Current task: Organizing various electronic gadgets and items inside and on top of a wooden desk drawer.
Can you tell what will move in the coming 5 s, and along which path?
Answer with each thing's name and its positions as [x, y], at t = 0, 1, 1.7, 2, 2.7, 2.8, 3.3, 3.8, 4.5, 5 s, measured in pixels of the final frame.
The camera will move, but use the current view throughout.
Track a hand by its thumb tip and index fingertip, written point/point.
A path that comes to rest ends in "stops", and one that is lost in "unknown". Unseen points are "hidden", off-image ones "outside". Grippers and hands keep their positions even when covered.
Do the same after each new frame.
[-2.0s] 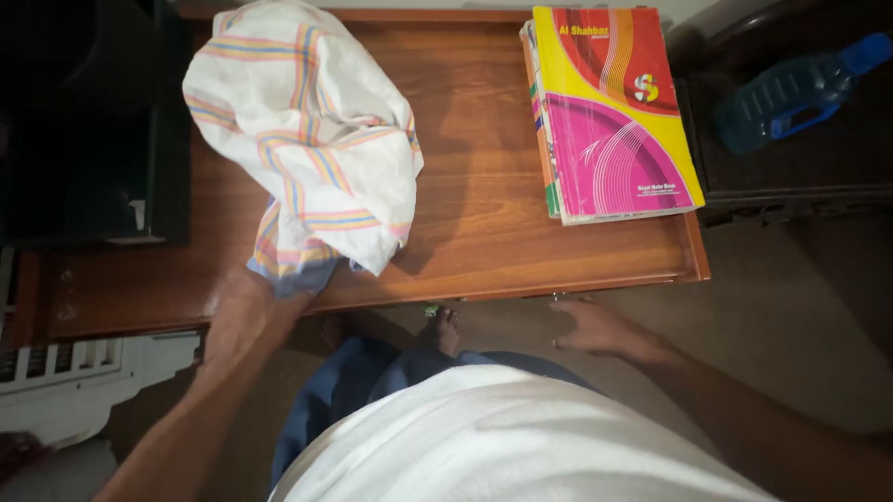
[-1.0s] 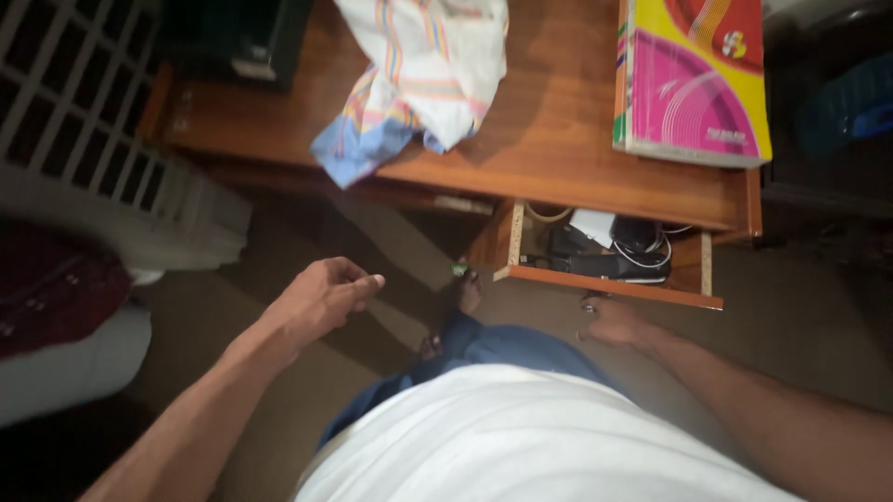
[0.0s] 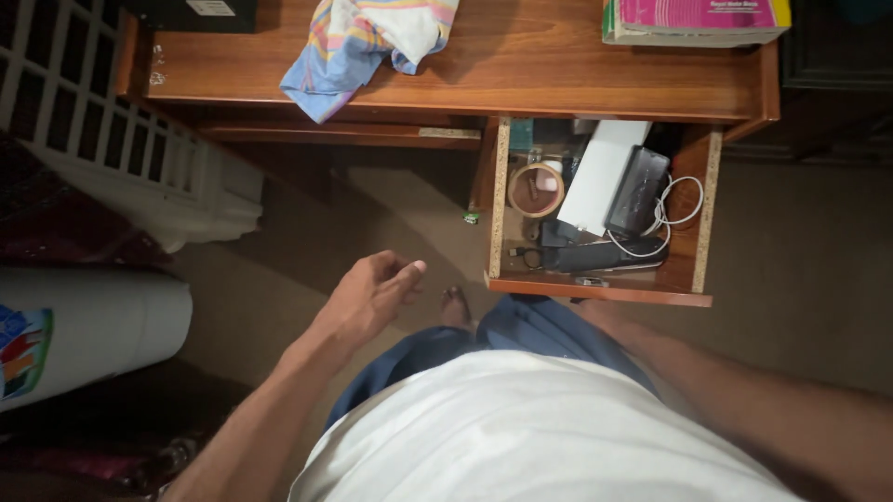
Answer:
black remote with colored buttons: [603, 255] [610, 267] [619, 277] [634, 231] [676, 121] [700, 127] [608, 76] [596, 10] [604, 1] [604, 1]
left hand: [420, 265]/[412, 279] [501, 261]/[497, 283] [532, 290]/[519, 306] [560, 277]/[547, 292] [642, 199]/[611, 184] [648, 197]/[622, 158] [608, 220]/[579, 201] [559, 251]/[526, 250] [555, 255]/[529, 260] [529, 286]/[501, 286]
right hand: [568, 316]/[564, 318] [619, 281]/[605, 253] [631, 285]/[621, 271] [636, 234]/[628, 231] [654, 158]/[634, 174] [643, 153]/[623, 171] [604, 111]/[587, 115] [594, 63]/[592, 61] [642, 211]/[647, 213] [609, 212]/[620, 223]

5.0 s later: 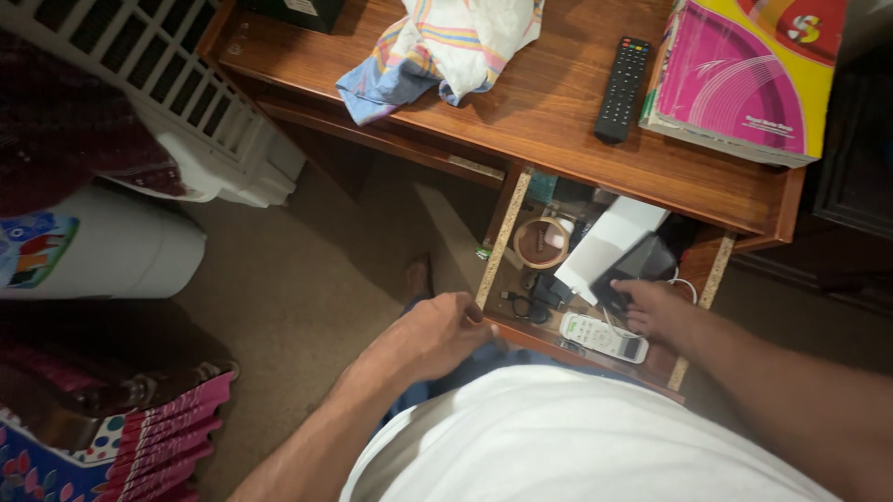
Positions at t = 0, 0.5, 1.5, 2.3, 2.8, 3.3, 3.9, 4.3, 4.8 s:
black smartphone: [633, 272] [632, 259] [625, 294] [751, 63] [757, 57] stops
white air-conditioner remote: [604, 337] [604, 337] [604, 337] [604, 337] [604, 337] [604, 341] [594, 348] [595, 332] [569, 248]
white plastic remote holder: hidden hidden hidden hidden hidden hidden hidden [588, 328] [589, 273]
left hand: [492, 329]/[471, 323] [501, 338]/[485, 329] [526, 334]/[511, 341] [532, 293]/[528, 308] [521, 304]/[514, 317] [478, 315]/[475, 329] [467, 328]/[462, 339] [485, 325]/[479, 335] [525, 246]/[536, 267]
right hand: [612, 285]/[622, 298] [634, 271]/[624, 275] [634, 300]/[634, 294] [781, 62]/[779, 74] [657, 255]/[655, 261] [607, 359]/[597, 323] [603, 353]/[601, 329] [593, 345]/[596, 327] [586, 271]/[579, 250]

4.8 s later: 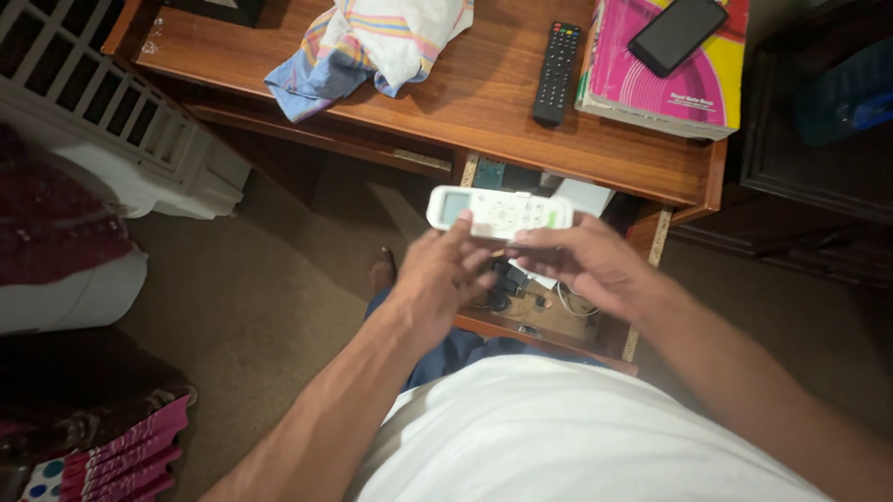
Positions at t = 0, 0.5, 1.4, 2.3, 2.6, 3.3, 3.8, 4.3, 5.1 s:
white striped cloth with blue edge: [377, 47] [377, 47] [377, 47] outside outside outside outside stops
white air-conditioner remote: [500, 213] [386, 152] [278, 44] outside outside outside outside [289, 3] outside
white plastic remote holder: [527, 240] [556, 203] [513, 76] [509, 42] [509, 42] [509, 42] [509, 42] [514, 86] [483, 172]
left hand: [467, 219]/[482, 240] [356, 166]/[369, 167] [297, 69]/[350, 83] [285, 4]/[325, 12] outside/[353, 4] outside [332, 20]/[381, 41] [367, 37]/[398, 56] [447, 28]/[449, 24]
right hand: [524, 238]/[520, 220] [562, 206]/[557, 214] [514, 81]/[513, 86] outside outside outside outside [509, 115]/[524, 104] [465, 79]/[456, 116]

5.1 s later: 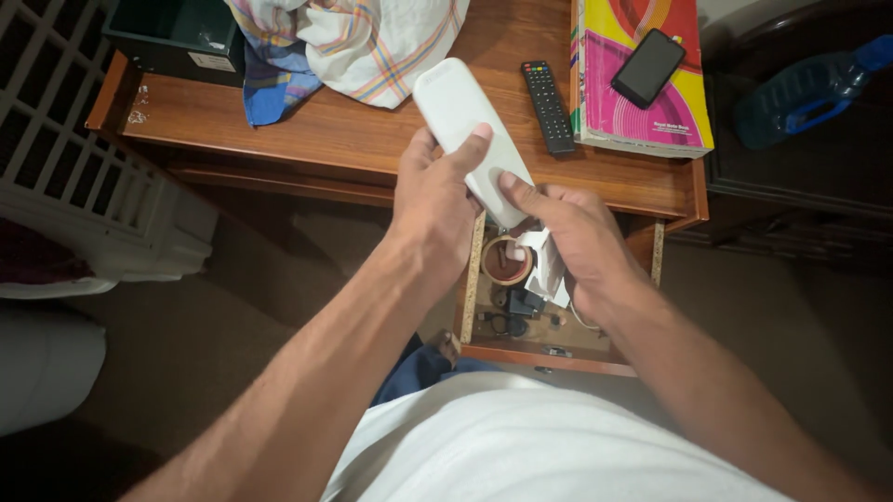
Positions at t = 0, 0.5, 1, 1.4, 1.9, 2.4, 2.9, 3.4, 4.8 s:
white air-conditioner remote: [474, 142] [474, 116] [490, 128] [532, 136] [535, 136] [542, 138] [538, 139] [549, 147] [554, 174]
white plastic remote holder: [544, 265] [573, 279] [640, 266] [617, 284] [619, 288] [620, 286] [622, 284] [620, 285] [620, 218]
white battery cover: [507, 192] [531, 198] [611, 183] [570, 201] [570, 201] [578, 198] [576, 196] [581, 203] hidden
left hand: [483, 129]/[472, 118] [474, 104]/[461, 85] [473, 101]/[482, 105] [527, 110]/[531, 109] [538, 118]/[530, 105] [540, 125]/[546, 115] [572, 174]/[536, 131] [574, 180]/[549, 123] [555, 169]/[549, 155]
right hand: [510, 177]/[494, 204] [546, 193]/[538, 192] [642, 185]/[628, 196] [580, 197]/[581, 192] [584, 202]/[564, 207] [596, 195]/[574, 201] [603, 189]/[573, 196] [600, 192]/[568, 198] [651, 189]/[632, 198]

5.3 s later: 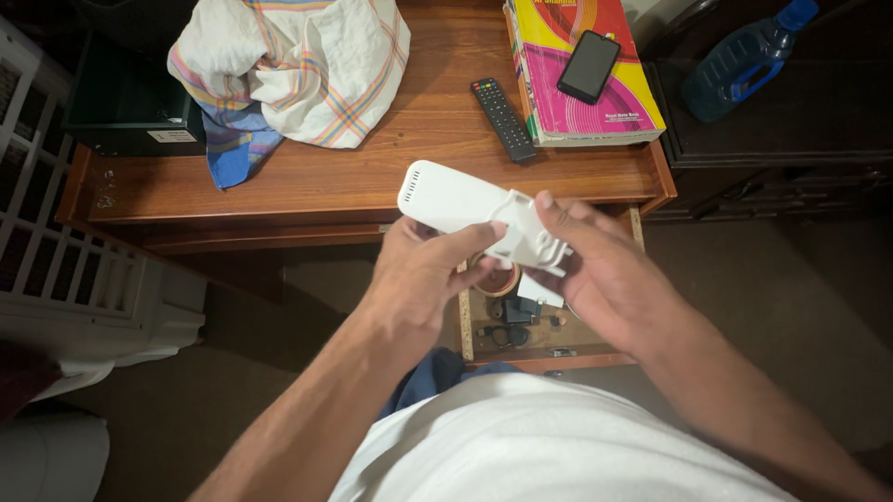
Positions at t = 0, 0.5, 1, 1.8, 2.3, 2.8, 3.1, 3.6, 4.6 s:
white air-conditioner remote: [481, 213] [501, 294] [578, 313] [561, 328] [552, 336] [552, 336] [552, 336] [552, 336] hidden
white plastic remote holder: [534, 233] [544, 305] [609, 308] [590, 323] [587, 327] [584, 331] [584, 331] hidden hidden
long white box: [541, 286] [541, 286] [541, 286] [541, 286] [538, 260] [556, 258] [599, 285] [614, 337] [524, 329]
left hand: [497, 230]/[486, 210] [499, 315]/[503, 275] [431, 321]/[431, 305] [412, 329]/[417, 334] [399, 328]/[407, 334] [393, 330]/[401, 335] [414, 332]/[421, 337] [418, 344]/[426, 349] [394, 346]/[400, 350]
right hand: [554, 195]/[534, 210] [546, 284]/[526, 294] [600, 312]/[603, 301] [595, 325]/[600, 331] [556, 298]/[559, 298] [585, 291]/[586, 290] [654, 319]/[655, 309] [696, 333]/[684, 321] [527, 295]/[536, 292]

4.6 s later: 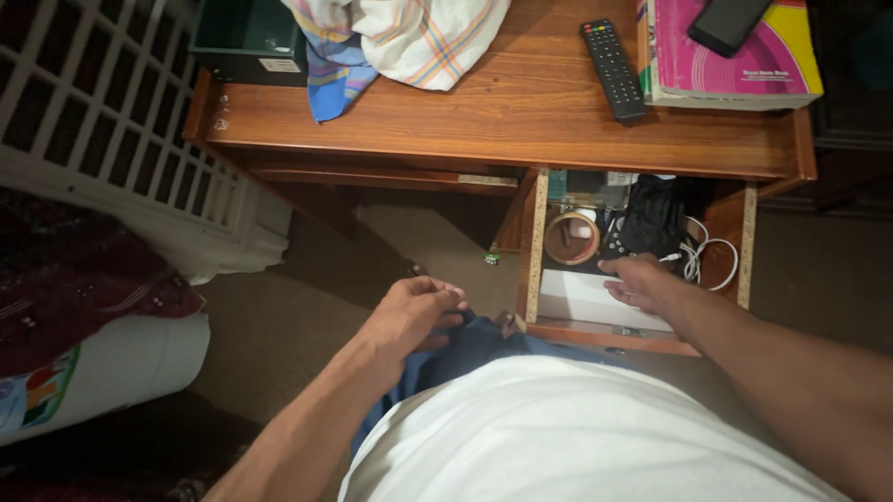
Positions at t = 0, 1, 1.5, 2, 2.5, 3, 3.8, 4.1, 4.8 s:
slim black remote with gray buttons: [615, 240] [616, 234] [633, 252] [612, 212] [573, 167] [487, 121] [566, 75] [564, 83] [515, 53]
black battery cover: hidden hidden hidden hidden [587, 199] [527, 157] [600, 150] [600, 153] [668, 153]
left hand: [455, 292]/[460, 298] [465, 275]/[469, 284] [489, 269]/[494, 275] [590, 205]/[583, 239] [557, 165]/[568, 169] [487, 126]/[499, 127] [568, 110]/[566, 114] [567, 115]/[567, 111] [515, 56]/[531, 66]
right hand: [597, 266]/[607, 265] [603, 268]/[607, 268] [649, 277]/[643, 280] [622, 254]/[622, 242] [609, 199]/[600, 197] [665, 198]/[657, 185] [614, 148]/[600, 187] [619, 144]/[613, 185] [687, 155]/[683, 168]

